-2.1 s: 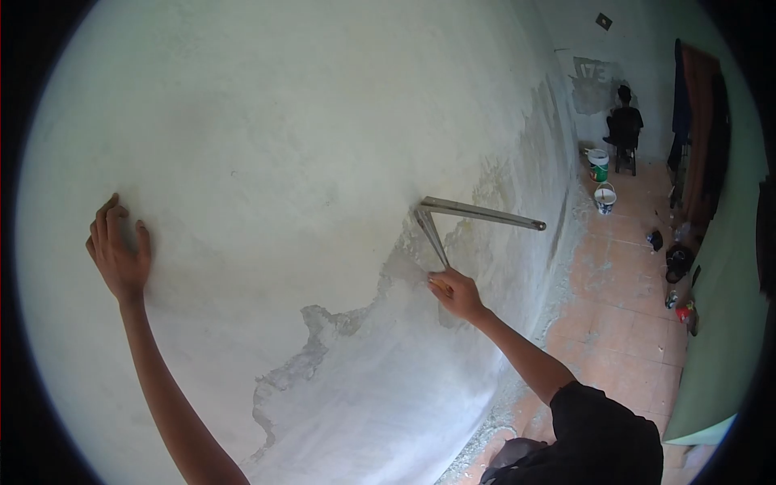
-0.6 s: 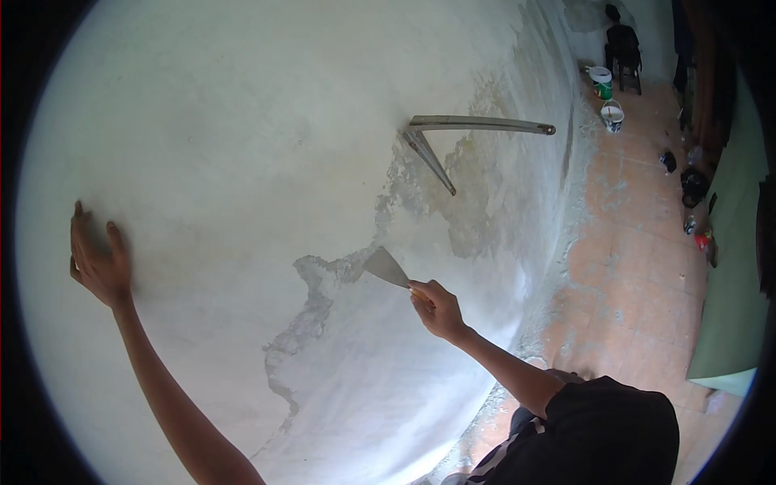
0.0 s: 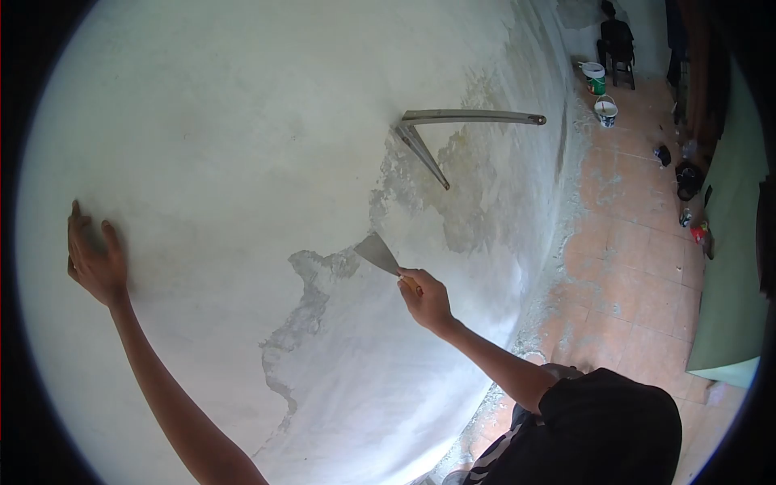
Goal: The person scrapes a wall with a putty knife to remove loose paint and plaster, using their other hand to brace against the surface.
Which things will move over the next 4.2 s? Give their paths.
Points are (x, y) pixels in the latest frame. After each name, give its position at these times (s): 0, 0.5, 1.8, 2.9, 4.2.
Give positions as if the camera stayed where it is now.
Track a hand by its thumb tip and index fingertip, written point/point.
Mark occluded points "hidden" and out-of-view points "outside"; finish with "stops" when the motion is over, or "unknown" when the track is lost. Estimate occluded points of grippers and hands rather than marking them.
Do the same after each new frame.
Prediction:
putty knife with yellow handle: (388, 262) (434, 210) (410, 237) (398, 250) (395, 254)
right hand: (401, 283)/(401, 268) (436, 235)/(438, 226) (415, 267)/(418, 248) (411, 270)/(408, 257) (410, 276)/(409, 265)

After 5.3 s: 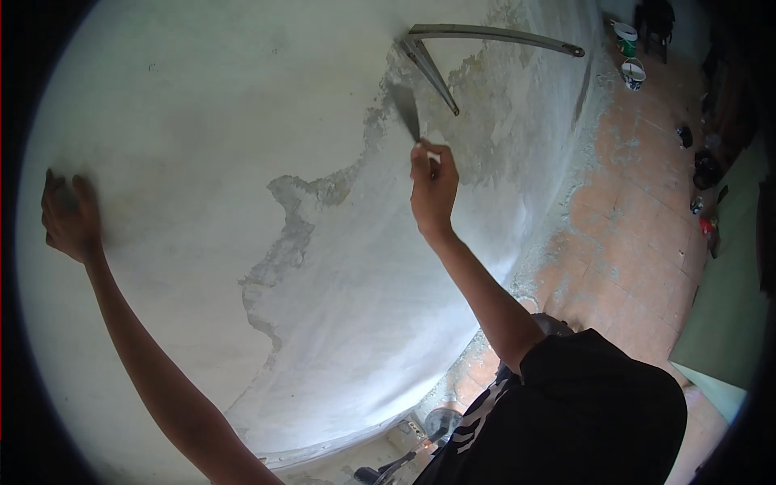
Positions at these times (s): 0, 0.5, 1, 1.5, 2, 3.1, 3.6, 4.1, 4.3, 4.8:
putty knife with yellow handle: (412, 126) (381, 190) (378, 188) (367, 200) (364, 199) (368, 199) (367, 216) (330, 168) (370, 197) (394, 198)
right hand: (416, 151)/(416, 148) (388, 215)/(392, 207) (387, 204)/(393, 196) (376, 224)/(381, 222) (377, 225)/(380, 220) (378, 221)/(385, 219) (375, 230)/(381, 223) (343, 200)/(350, 194) (379, 220)/(381, 212) (384, 231)/(397, 208)

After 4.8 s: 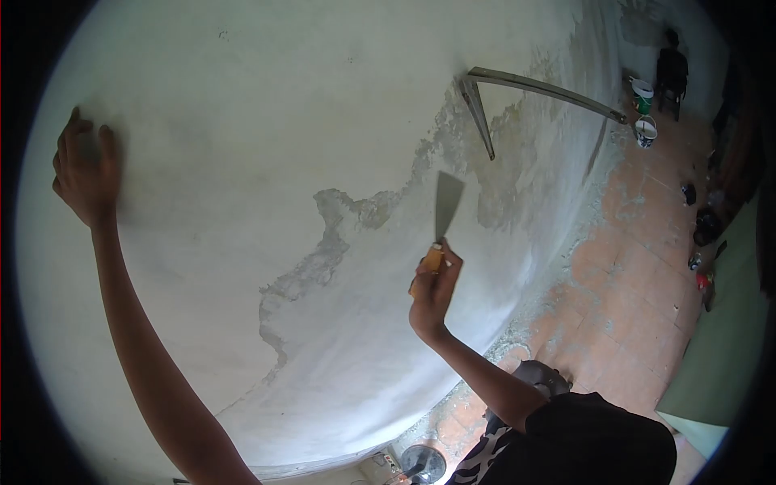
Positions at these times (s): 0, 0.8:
putty knife with yellow handle: (440, 230) (361, 247)
right hand: (427, 261)/(440, 241) (359, 278)/(366, 265)

